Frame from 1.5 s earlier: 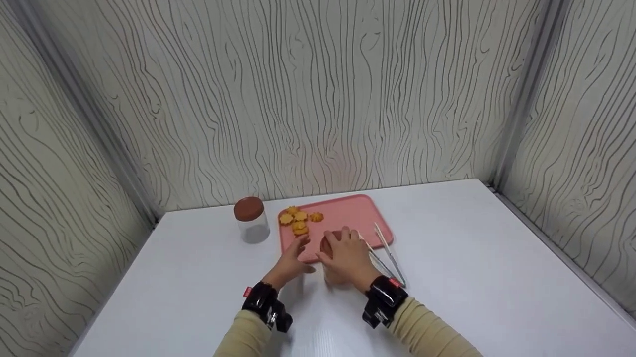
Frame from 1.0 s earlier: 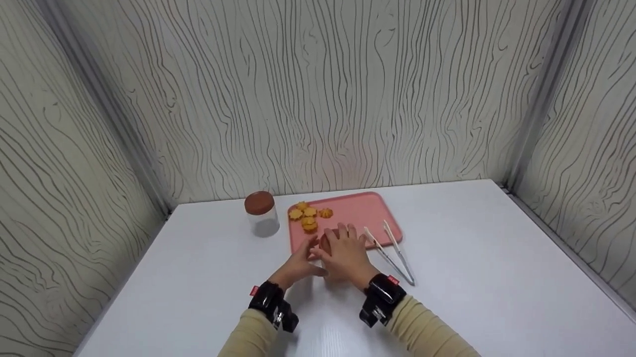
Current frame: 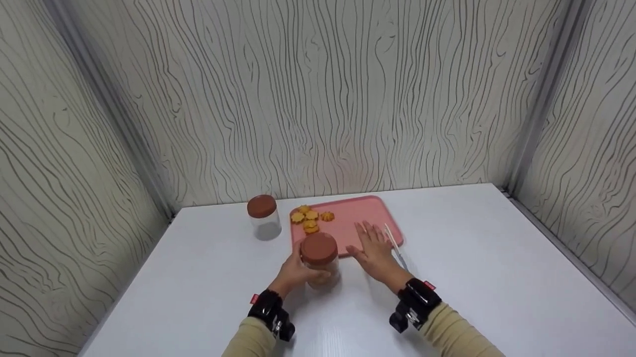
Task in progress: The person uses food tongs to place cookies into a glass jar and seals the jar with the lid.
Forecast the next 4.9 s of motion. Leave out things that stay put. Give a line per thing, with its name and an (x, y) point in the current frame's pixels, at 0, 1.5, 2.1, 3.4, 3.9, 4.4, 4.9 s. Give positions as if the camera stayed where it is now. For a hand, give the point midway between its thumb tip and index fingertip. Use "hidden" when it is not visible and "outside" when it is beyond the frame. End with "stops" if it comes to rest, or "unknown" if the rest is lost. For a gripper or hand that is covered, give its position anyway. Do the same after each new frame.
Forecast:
cookie-filled glass jar with brown lid: (321, 262) (269, 255) (275, 249) stops
clear glass jar: (265, 224) (265, 224) (265, 224) (263, 219) (257, 226) (256, 227) (246, 245)
brown jar lid: (261, 205) (261, 205) (261, 205) (259, 206) (253, 214) (253, 214) (241, 229)
left hand: (327, 261) (275, 258) unknown
right hand: (358, 244) (401, 249) (405, 251) (408, 253) (406, 253) stops

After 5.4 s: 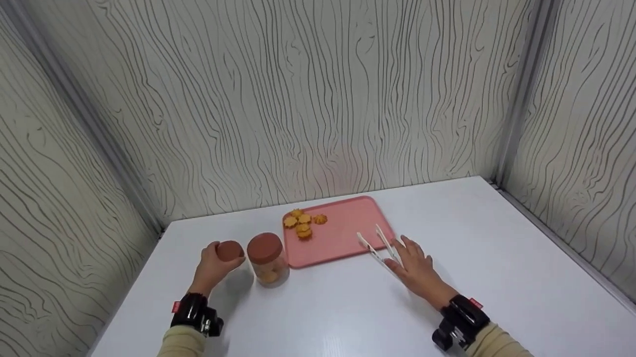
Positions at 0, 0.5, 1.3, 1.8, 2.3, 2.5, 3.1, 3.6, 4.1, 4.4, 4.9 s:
clear glass jar: (236, 267) (239, 276) (254, 297) (261, 298) (274, 297) (284, 295) (305, 290) (322, 283) (332, 275) (335, 274) (337, 270)
brown jar lid: (229, 251) (231, 260) (247, 278) (256, 278) (269, 278) (280, 275) (301, 268) (318, 264) (329, 258) (334, 256) (337, 251)
left hand: (239, 259) (241, 268) (260, 285) (267, 285) (281, 285) (291, 283) (313, 277) (331, 270) (337, 261) (343, 264) (346, 263)
right hand: (396, 258) (396, 259) (396, 259) (396, 259) (395, 259) (395, 258) (391, 258) (389, 258) (369, 259) (350, 258) (331, 259)

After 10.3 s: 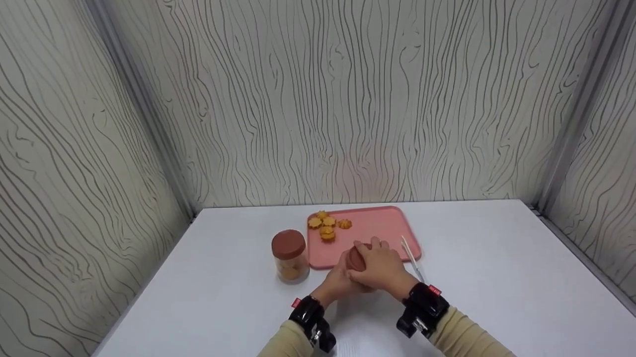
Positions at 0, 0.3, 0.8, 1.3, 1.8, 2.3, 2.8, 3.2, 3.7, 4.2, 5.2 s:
brown jar lid: (362, 256) (371, 247) (441, 253) (454, 267) (457, 275) stops
white food tongs: (411, 261) (411, 261) (411, 261) (411, 261) (411, 261) (411, 261) (407, 266) (404, 264) (385, 249) (365, 234) (350, 224)
right hand: (360, 264) (371, 252) (444, 259) (456, 273) (455, 279) (442, 272) (421, 285) (425, 290) (409, 272) (390, 257) (378, 252)

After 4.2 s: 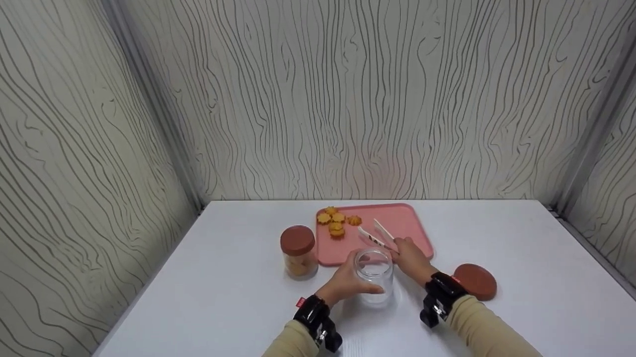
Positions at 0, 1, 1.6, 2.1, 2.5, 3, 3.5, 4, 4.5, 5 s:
white food tongs: (384, 237) (368, 227) (375, 225) (371, 225) (362, 225) (362, 226) (371, 227) (385, 226) (393, 224) (401, 229)
flower-shaped cookie: (354, 220) (354, 220) (354, 220) (354, 220) (354, 220) (355, 221) (363, 222) (374, 218) (379, 212) (379, 216)
right hand: (401, 256) (388, 251) (393, 248) (391, 245) (383, 244) (382, 248) (393, 247) (407, 246) (417, 242) (424, 248)

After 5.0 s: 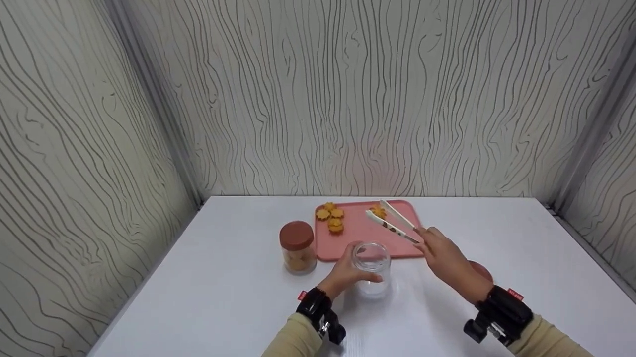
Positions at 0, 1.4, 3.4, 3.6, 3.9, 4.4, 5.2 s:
white food tongs: (399, 224) (395, 248) (356, 233) (357, 234) (357, 234) (358, 234) (372, 230)
flower-shaped cookie: (378, 212) (373, 283) stops
flower-shaped cookie: (335, 222) (335, 222) (335, 222) (335, 222) (336, 222) (338, 222) (354, 221)
right hand: (421, 244) (420, 269) (379, 250) unknown

